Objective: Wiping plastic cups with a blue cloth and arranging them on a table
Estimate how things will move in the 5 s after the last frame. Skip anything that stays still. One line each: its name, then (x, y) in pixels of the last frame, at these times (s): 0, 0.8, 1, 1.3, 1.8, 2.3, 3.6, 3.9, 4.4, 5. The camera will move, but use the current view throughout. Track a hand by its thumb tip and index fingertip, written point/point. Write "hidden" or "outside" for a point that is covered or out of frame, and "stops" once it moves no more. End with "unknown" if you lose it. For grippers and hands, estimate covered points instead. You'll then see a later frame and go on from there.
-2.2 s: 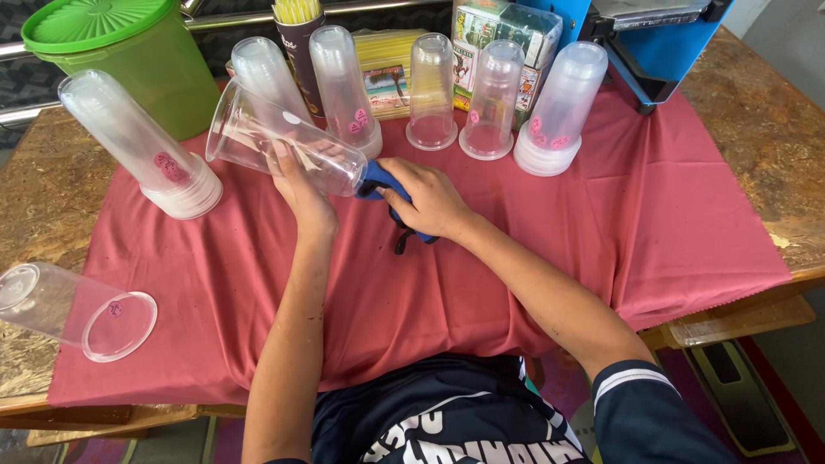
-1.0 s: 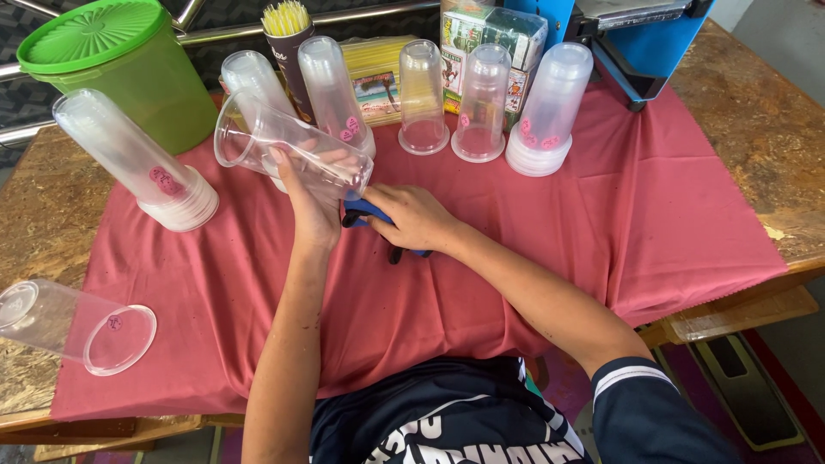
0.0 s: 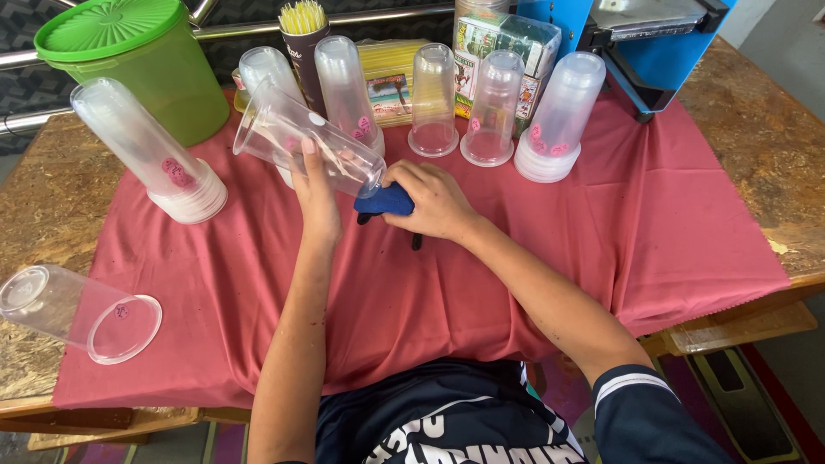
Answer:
clear plastic cup with pink sticker: (308, 144) (330, 145) (328, 148) (327, 145) (305, 144) (291, 144) (280, 148) (279, 148) (281, 149) (360, 129)
blue cloth: (387, 202) (388, 210) (385, 214) (397, 211) (405, 197) (403, 197) (402, 180) (416, 161) (405, 210) (409, 216)
left hand: (316, 133)/(302, 132) (355, 145)/(342, 143) (346, 136)/(320, 132) (340, 129)/(308, 129) (301, 139)/(293, 130) (280, 144)/(297, 145) (276, 141)/(277, 136) (267, 145)/(277, 141) (270, 148)/(280, 146) (329, 144)/(364, 134)
right hand: (379, 215)/(387, 186) (382, 213)/(400, 187) (375, 216)/(397, 189) (378, 216)/(393, 190) (384, 208)/(383, 169) (387, 208)/(375, 160) (393, 195)/(379, 158) (415, 175)/(393, 150) (370, 219)/(362, 196) (397, 158)/(381, 154)

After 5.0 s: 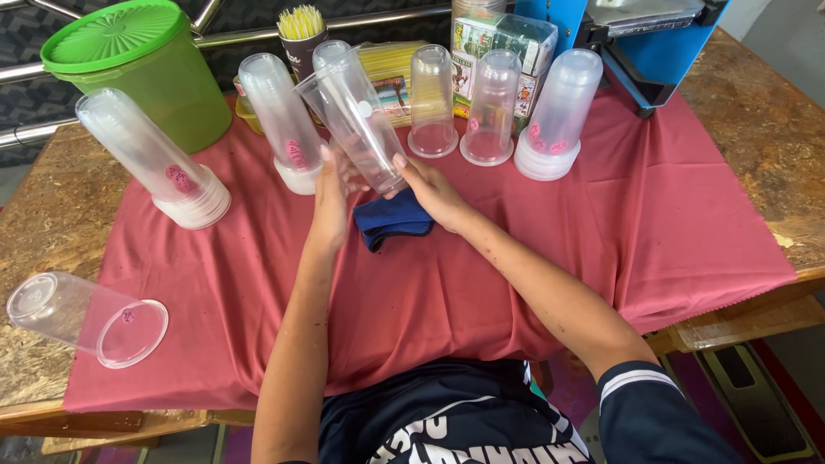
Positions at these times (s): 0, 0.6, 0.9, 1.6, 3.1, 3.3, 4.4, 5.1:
clear plastic cup with pink sticker: (357, 131) (401, 138) (385, 143) (366, 147) (396, 104) (392, 106) (386, 102) (400, 105)
left hand: (326, 147)/(361, 136) (354, 150)/(356, 138) (333, 151)/(344, 175) (329, 148)/(339, 159) (404, 179)/(388, 184) (403, 178)/(384, 182) (367, 165)/(375, 186) (358, 161)/(398, 195)
right hand: (394, 160)/(380, 156) (364, 197)/(360, 190) (368, 210)/(364, 199) (377, 198)/(390, 214) (409, 148)/(407, 124) (404, 151)/(403, 123) (404, 154)/(395, 134) (397, 158)/(392, 133)

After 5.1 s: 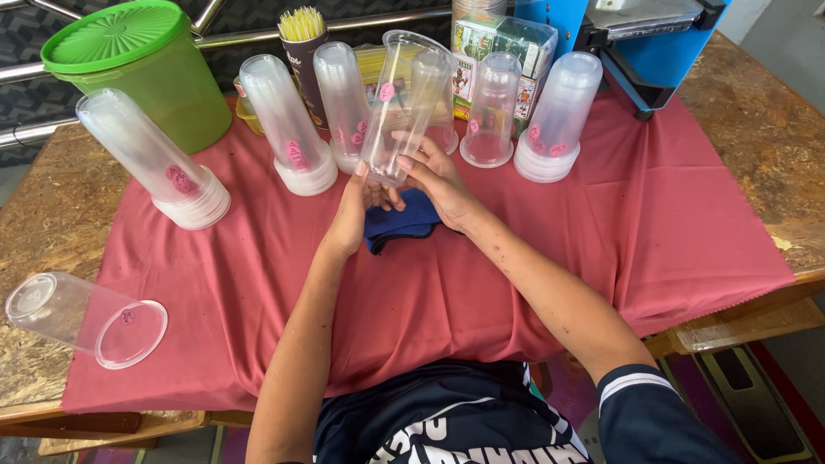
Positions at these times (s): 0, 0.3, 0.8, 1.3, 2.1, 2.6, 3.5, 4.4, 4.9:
clear plastic cup with pink sticker: (402, 108) (407, 107) (394, 106) (422, 127) (414, 128) (429, 127) (421, 132) (374, 164) (374, 174)
left hand: (360, 163)/(400, 197) (361, 161)/(400, 187) (378, 171)/(364, 175) (390, 180)/(360, 156) (378, 175)/(348, 145) (388, 172)/(365, 140) (399, 180)/(372, 144) (389, 194)/(359, 158) (376, 189)/(353, 156)
right hand: (399, 161)/(394, 136) (396, 162)/(400, 130) (398, 162)/(402, 128) (407, 151)/(407, 133) (442, 122)/(443, 110) (475, 105)/(448, 117) (461, 111)/(429, 127) (376, 206)/(399, 137) (374, 206)/(395, 144)

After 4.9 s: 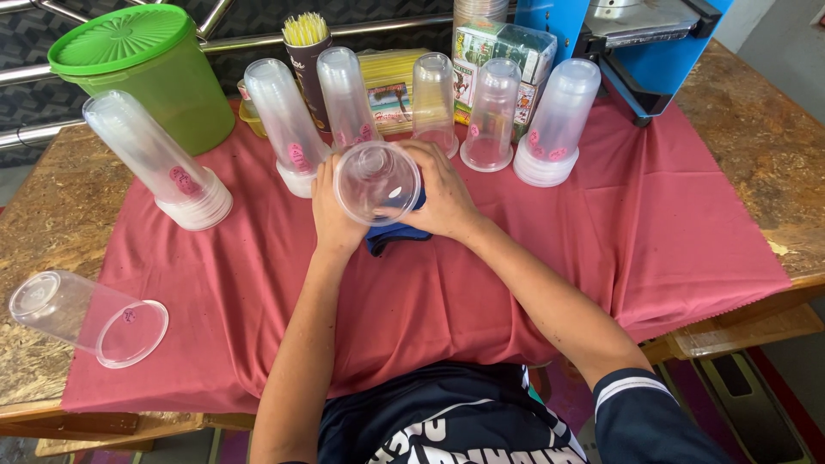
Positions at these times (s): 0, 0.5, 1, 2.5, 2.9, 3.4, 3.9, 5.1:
clear plastic cup with pink sticker: (375, 178) (384, 184) (334, 152) (357, 126) (361, 127) (375, 128) (364, 155) (371, 144)
left hand: (377, 193)/(354, 159) (377, 180)/(359, 150) (391, 176)/(361, 148) (383, 168)/(375, 154) (401, 179)/(376, 166) (392, 175)/(377, 165) (368, 160)/(364, 152) (351, 154)/(354, 154)
right hand: (375, 210)/(397, 148) (376, 207)/(392, 144) (381, 203)/(393, 137) (409, 158)/(393, 150) (402, 164)/(402, 137) (416, 149)/(399, 146) (412, 157)/(394, 162) (412, 149)/(391, 155)

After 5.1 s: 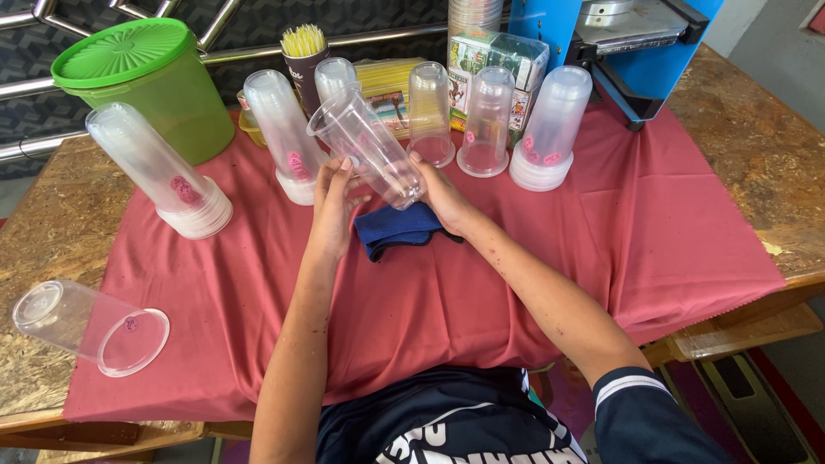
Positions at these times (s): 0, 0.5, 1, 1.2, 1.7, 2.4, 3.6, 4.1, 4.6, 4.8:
clear plastic cup with pink sticker: (367, 151) (351, 154) (381, 178) (382, 183) (384, 185) (386, 189) (387, 187) (389, 189) (385, 184) (375, 180)
left hand: (348, 161)/(351, 161) (393, 193)/(339, 132) (404, 196)/(361, 148) (405, 195)/(364, 152) (406, 196)/(365, 152) (404, 198)/(364, 153) (402, 197)/(367, 152) (400, 196)/(369, 152) (395, 191)/(362, 151) (388, 194)/(349, 146)
right hand: (408, 155)/(388, 161) (386, 186)/(385, 155) (387, 191)/(388, 152) (393, 191)/(391, 158) (395, 195)/(387, 157) (397, 178)/(390, 143) (401, 184)/(388, 149) (400, 182)/(384, 149) (397, 189)/(385, 146) (390, 198)/(381, 145)

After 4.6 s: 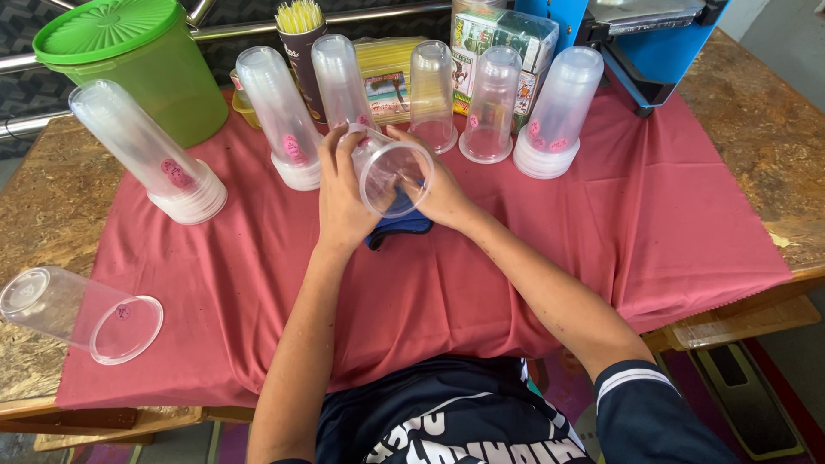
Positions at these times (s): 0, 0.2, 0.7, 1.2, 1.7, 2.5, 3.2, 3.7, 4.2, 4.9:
clear plastic cup with pink sticker: (387, 170) (376, 166) (376, 167) (342, 148) (336, 143) (348, 131) (370, 136) (303, 122) (386, 119) (382, 117)
tall stack of clear plastic cups: (148, 153) (148, 153) (148, 153) (148, 153) (148, 153) (148, 153) (148, 153) (148, 153) (148, 153) (130, 147)
left hand: (397, 177)/(363, 134) (390, 181)/(349, 129) (389, 185)/(352, 131) (387, 161)/(323, 123) (315, 141)/(356, 139) (345, 152)/(348, 126) (362, 168)/(322, 111) (343, 156)/(274, 128) (275, 145)/(215, 126) (206, 176)/(134, 187)
right hand: (398, 175)/(386, 130) (391, 185)/(382, 129) (390, 186)/(381, 132) (384, 170)/(399, 112) (381, 177)/(398, 116) (388, 171)/(413, 125) (426, 130)/(421, 178) (391, 164)/(375, 177) (390, 172)/(394, 130) (388, 172)/(392, 131)

